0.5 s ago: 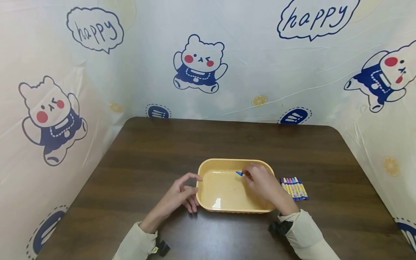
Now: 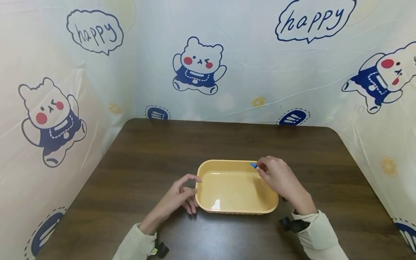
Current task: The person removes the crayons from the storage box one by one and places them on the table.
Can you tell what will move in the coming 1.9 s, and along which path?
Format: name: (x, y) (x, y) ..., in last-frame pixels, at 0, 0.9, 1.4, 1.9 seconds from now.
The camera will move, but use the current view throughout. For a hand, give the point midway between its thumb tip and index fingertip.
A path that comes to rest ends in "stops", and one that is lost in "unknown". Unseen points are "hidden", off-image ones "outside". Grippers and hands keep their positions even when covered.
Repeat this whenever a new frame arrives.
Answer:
blue crayon: (257, 168) (304, 180) (305, 187) (304, 188)
right hand: (252, 170) (298, 178) (299, 186) (299, 186)

